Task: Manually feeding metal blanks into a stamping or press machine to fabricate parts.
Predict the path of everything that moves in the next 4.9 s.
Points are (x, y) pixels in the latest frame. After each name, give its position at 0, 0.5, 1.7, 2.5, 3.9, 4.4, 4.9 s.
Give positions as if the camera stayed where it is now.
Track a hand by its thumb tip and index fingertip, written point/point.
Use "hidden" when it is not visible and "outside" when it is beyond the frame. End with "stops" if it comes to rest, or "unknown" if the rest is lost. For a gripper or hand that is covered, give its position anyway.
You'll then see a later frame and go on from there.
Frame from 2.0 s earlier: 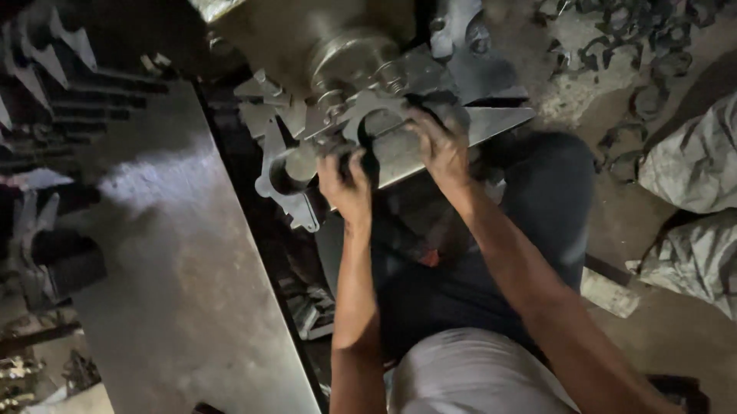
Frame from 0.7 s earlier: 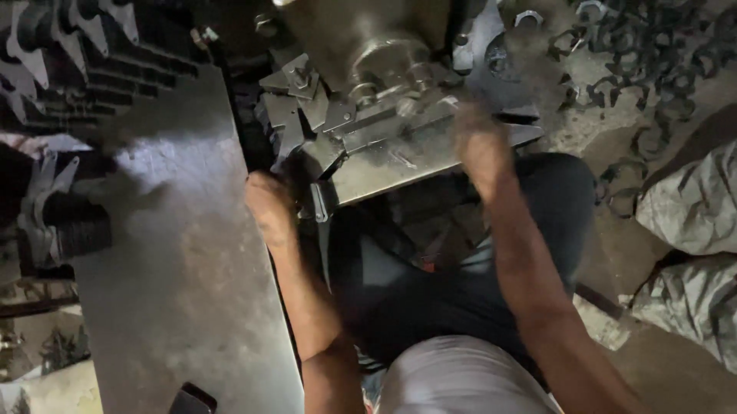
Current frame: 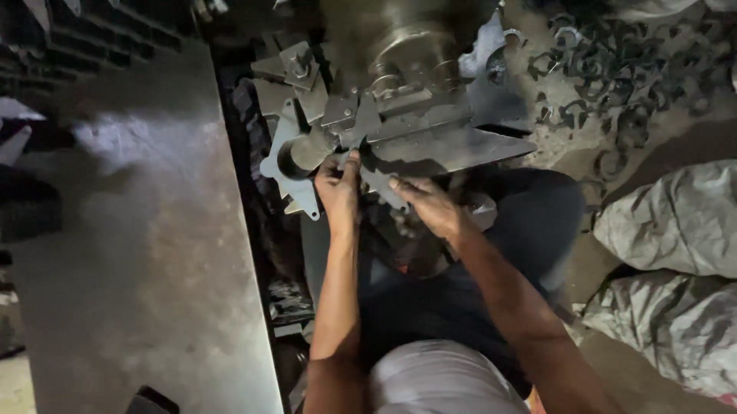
curved grey metal blank: (355, 153) (347, 140) (409, 176) (425, 107) (423, 117) (422, 125) hidden
left hand: (355, 153)/(354, 161) (356, 152)/(354, 158) (348, 147)/(349, 147) (377, 168)/(377, 165) (372, 155)/(371, 152) (336, 163)/(320, 147) (264, 158)/(246, 161)
right hand: (391, 185)/(383, 194) (394, 160)/(390, 176) (420, 155)/(410, 151) (401, 170)/(395, 149) (440, 137)/(437, 123) (431, 136)/(454, 115) (556, 118)/(516, 112)

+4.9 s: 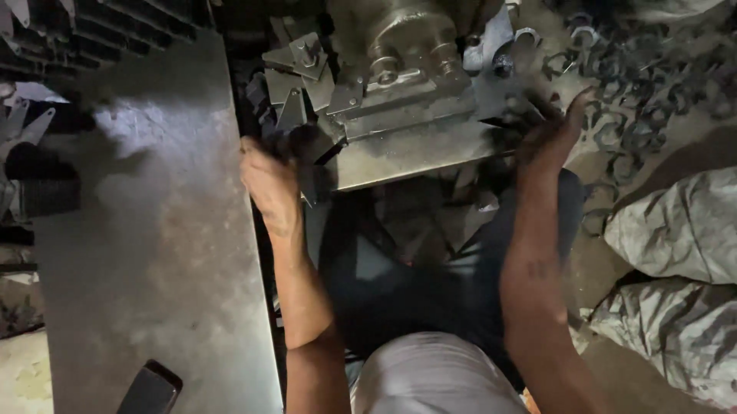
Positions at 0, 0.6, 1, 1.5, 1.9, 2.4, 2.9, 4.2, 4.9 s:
curved grey metal blank: (280, 136) (336, 134) (330, 126) (361, 137) (407, 139) (419, 118) (425, 102) (411, 93) (388, 113)
left hand: (276, 142)/(259, 145) (352, 131)/(354, 141) (358, 149)/(356, 152) (358, 159)/(342, 149) (362, 136)/(360, 121) (378, 154)/(378, 144) (379, 165)/(379, 154) (368, 123)/(359, 105) (350, 156)/(349, 153)
right hand: (568, 99)/(527, 94) (390, 150)/(388, 169) (388, 142)/(386, 165) (401, 128)/(384, 153) (426, 128)/(413, 127) (400, 167)/(389, 161) (400, 160)/(393, 145) (407, 143)/(421, 114) (415, 135)/(419, 120)

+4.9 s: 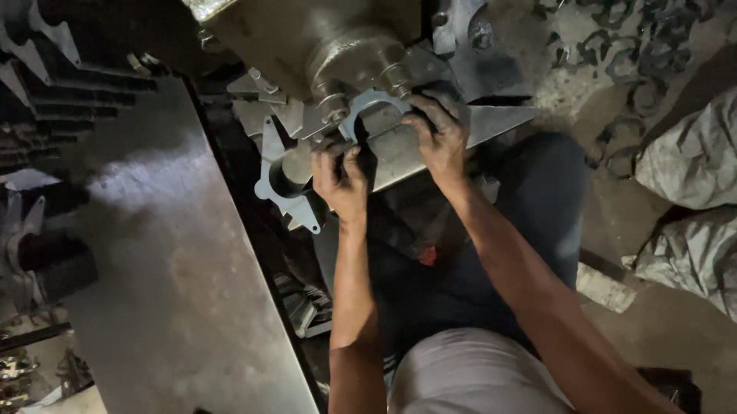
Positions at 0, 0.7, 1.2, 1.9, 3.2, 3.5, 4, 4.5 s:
curved grey metal blank: (371, 98) (389, 105) (507, 51) hidden hidden hidden hidden hidden
curved grey metal blank: (264, 189) (264, 189) (264, 189) (264, 189) (270, 178) (332, 177) (322, 165) (307, 168)
left hand: (350, 149)/(348, 147) (348, 150)/(337, 145) (337, 154)/(335, 150) (346, 158)/(336, 146) (289, 175)/(278, 179) (345, 173)/(341, 180) (351, 196)/(328, 187) (329, 209)/(289, 196)
right hand: (411, 114)/(412, 97) (410, 109)/(423, 86) (532, 60)/(524, 49) (394, 135)/(399, 122) (384, 211)/(381, 207) (410, 187)/(413, 208) (378, 167)/(383, 183) (367, 169)/(370, 182)

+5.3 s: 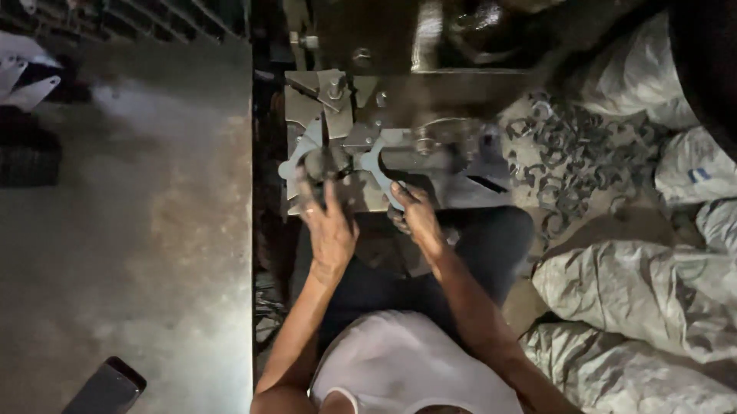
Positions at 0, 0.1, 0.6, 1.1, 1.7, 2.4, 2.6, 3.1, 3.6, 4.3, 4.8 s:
curved grey metal blank: (372, 161) (372, 155) (409, 169) (402, 163) (425, 140) (448, 130) (436, 148) (413, 134) (417, 144) (420, 154) (501, 155)
curved grey metal blank: (290, 168) (288, 166) (288, 166) (288, 166) (288, 166) (288, 166) (288, 166) (288, 166) (288, 166) (288, 166) (267, 148)
left hand: (348, 212)/(324, 176) (361, 212)/(355, 186) (374, 175)/(375, 154) (375, 170)/(377, 170) (383, 189)/(381, 187) (393, 197)/(391, 191) (397, 190)/(412, 168) (385, 166)/(371, 144) (371, 166)/(371, 163) (361, 165)/(356, 152) (245, 146)/(239, 156)
right hand: (394, 184)/(389, 199) (393, 180)/(389, 195) (430, 183)/(411, 184) (411, 204)/(403, 203) (390, 189)/(388, 173) (403, 168)/(417, 139) (430, 171)/(446, 153) (421, 178)/(431, 160) (433, 163)/(434, 157) (430, 163)/(443, 147) (495, 169)/(494, 170)

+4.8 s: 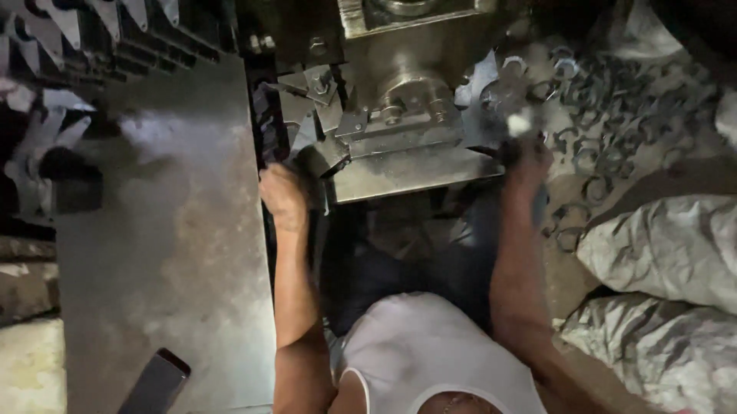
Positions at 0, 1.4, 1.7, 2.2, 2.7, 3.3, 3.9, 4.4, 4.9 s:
curved grey metal blank: (295, 161) (348, 165) (385, 162) (415, 182) (430, 135) (429, 127) (427, 130) (402, 138) (400, 141)
left hand: (277, 163)/(275, 172) (364, 185)/(366, 185) (363, 188)/(348, 176) (371, 165)/(369, 168) (390, 182)/(393, 173) (392, 187)/(392, 181) (389, 157)/(382, 138) (362, 169)/(360, 165) (369, 170)/(368, 166)
right hand: (517, 138)/(518, 138) (385, 176)/(384, 189) (428, 186)/(426, 164) (431, 181)/(425, 179) (402, 184)/(396, 168) (399, 181)/(397, 156) (423, 164)/(436, 141) (427, 159)/(424, 148) (435, 157)/(435, 148)

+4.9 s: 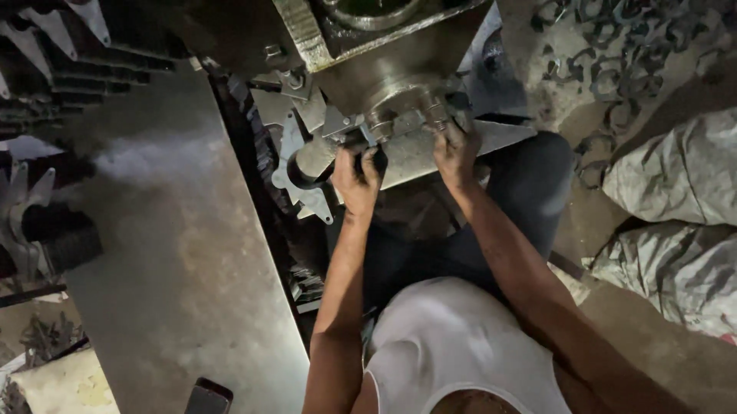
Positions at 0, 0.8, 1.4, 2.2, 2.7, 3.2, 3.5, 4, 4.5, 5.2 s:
curved grey metal blank: (282, 178) (288, 167) (336, 181) (359, 162) (396, 158) (380, 145) (421, 107) (419, 113) (418, 111) (390, 107)
left hand: (367, 150)/(365, 147) (279, 176)/(275, 184) (339, 173)/(325, 176) (371, 179)/(372, 179) (387, 168)/(376, 151) (375, 154)/(376, 152) (380, 163)/(378, 162) (382, 172)/(382, 165) (396, 155)/(406, 131) (360, 150)/(353, 143)
right hand: (436, 125)/(435, 115) (483, 116)/(483, 124) (418, 196)/(408, 209) (398, 174)/(398, 192) (430, 161)/(422, 170) (415, 177)/(402, 181) (410, 158)/(399, 147) (403, 164)/(394, 152) (417, 149)/(423, 128) (423, 129)/(418, 115)

